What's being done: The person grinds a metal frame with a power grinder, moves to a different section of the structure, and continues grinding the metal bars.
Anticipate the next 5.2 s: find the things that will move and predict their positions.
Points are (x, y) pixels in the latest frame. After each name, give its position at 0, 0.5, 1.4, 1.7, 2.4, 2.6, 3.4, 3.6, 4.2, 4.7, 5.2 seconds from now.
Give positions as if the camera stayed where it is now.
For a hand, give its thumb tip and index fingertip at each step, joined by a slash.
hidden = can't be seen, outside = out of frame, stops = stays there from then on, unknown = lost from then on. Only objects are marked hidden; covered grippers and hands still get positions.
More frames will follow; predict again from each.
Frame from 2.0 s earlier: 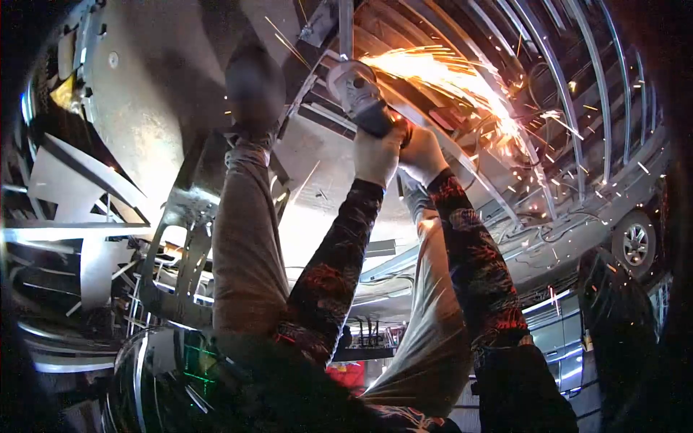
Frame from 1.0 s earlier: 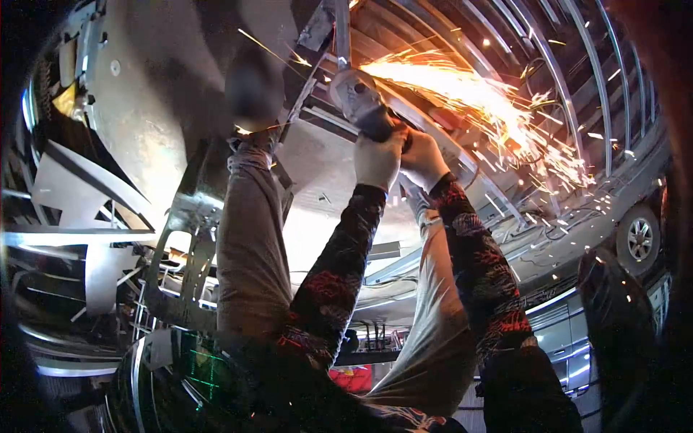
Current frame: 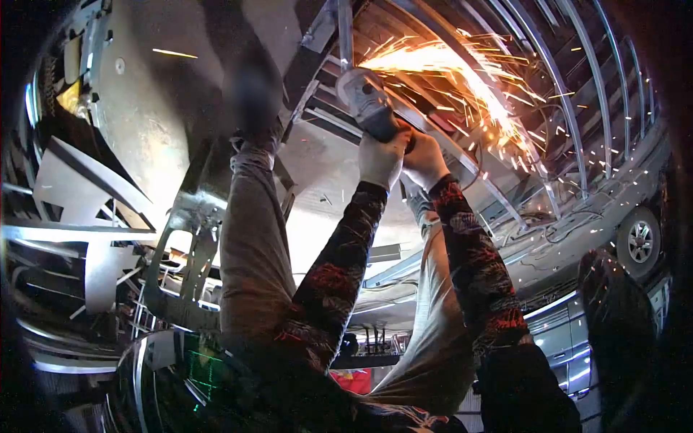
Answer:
angle grinder: (370, 106) (374, 108) (364, 108) (380, 119) (423, 139) (386, 97) (378, 147) (356, 134) (410, 121) (382, 96) (380, 110)
left hand: (407, 136)/(404, 130) (406, 135)/(404, 130) (401, 136)/(393, 128) (415, 147)/(412, 144) (450, 162)/(444, 158) (418, 122)/(411, 118) (385, 151)/(397, 149) (363, 132)/(373, 123) (432, 143)/(411, 146) (409, 124)/(380, 126) (409, 129)/(382, 129)
right hand: (395, 149)/(394, 129) (389, 150)/(394, 123) (385, 147)/(386, 125) (397, 158)/(401, 136) (444, 183)/(446, 163) (415, 146)/(424, 122) (397, 196)/(407, 162) (372, 175)/(379, 138) (429, 191)/(435, 159) (403, 156)/(403, 139) (400, 157)/(404, 144)

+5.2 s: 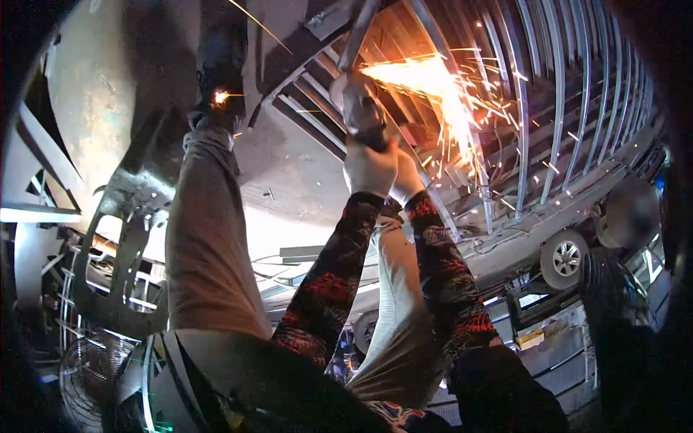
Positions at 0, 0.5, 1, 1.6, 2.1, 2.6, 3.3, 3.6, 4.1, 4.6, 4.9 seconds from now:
angle grinder: (364, 114) (363, 108) (382, 11) (373, 22) (363, 11) outside (400, 15) (401, 17) (390, 16) (386, 3) (384, 10)
left hand: (394, 139)/(365, 133) (399, 131)/(370, 124) (408, 51)/(375, 52) (398, 55)/(371, 54) (388, 44)/(357, 44) (395, 31)/(368, 35) (421, 47)/(393, 49) (423, 51)/(396, 50) (418, 46)/(390, 52) (413, 38)/(390, 42) (409, 44)/(383, 47)
right hand: (372, 163)/(377, 150) (376, 153)/(377, 134) (374, 73)/(378, 67) (359, 77)/(372, 64) (353, 61)/(365, 56) (364, 46)/(370, 47) (388, 70)/(401, 66) (393, 68)/(403, 66) (386, 74)/(394, 71) (383, 64)/(390, 62) (375, 70)/(386, 68)

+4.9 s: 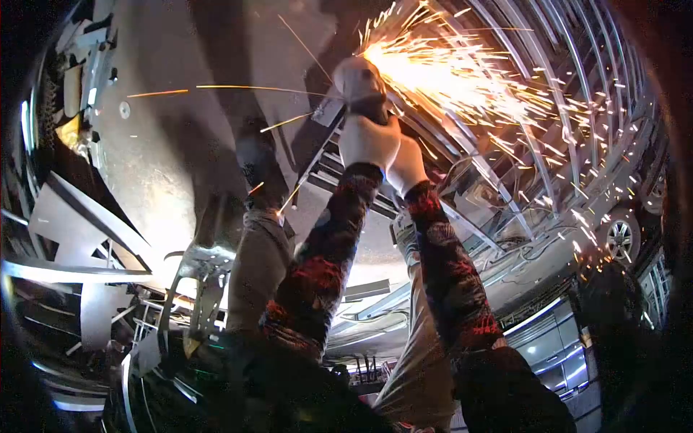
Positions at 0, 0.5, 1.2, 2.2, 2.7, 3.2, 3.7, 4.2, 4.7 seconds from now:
angle grinder: (364, 92) (359, 77) (358, 113) (368, 99) (365, 90) (365, 89) (365, 93) (364, 87) (368, 103)
left hand: (390, 120)/(373, 127) (388, 105)/(371, 110) (383, 140)/(358, 142) (394, 123)/(374, 129) (387, 122)/(368, 130) (387, 122)/(365, 129) (387, 123)/(363, 130) (382, 120)/(362, 126) (389, 130)/(367, 138)
right hand: (373, 148)/(382, 140) (371, 131)/(380, 115) (364, 165)/(365, 152) (371, 148)/(380, 142) (363, 143)/(370, 137) (360, 144)/(369, 139) (361, 144)/(369, 140) (358, 143)/(365, 139) (366, 152)/(373, 141)

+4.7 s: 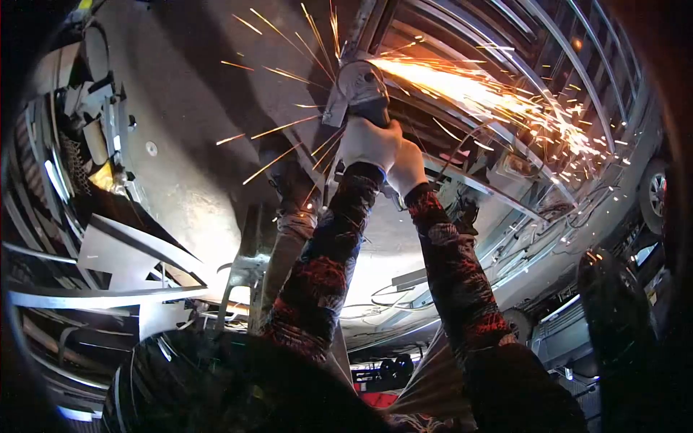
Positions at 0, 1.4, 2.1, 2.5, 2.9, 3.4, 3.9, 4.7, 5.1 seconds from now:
angle grinder: (365, 96) (344, 89) (352, 86) (355, 92) (359, 93) (357, 85) (351, 91) (355, 87) (366, 43)
left hand: (390, 118)/(372, 130) (370, 111)/(353, 123) (374, 113)/(356, 125) (377, 119)/(359, 127) (382, 117)/(364, 127) (382, 111)/(362, 122) (378, 113)/(360, 123) (383, 110)/(365, 115) (391, 73)/(371, 77)
right hand: (374, 144)/(381, 131) (355, 141)/(364, 128) (358, 139)/(365, 137) (360, 143)/(369, 141) (365, 141)/(374, 139) (365, 138)/(372, 133) (365, 141)/(369, 130) (364, 135)/(372, 125) (376, 102)/(383, 85)

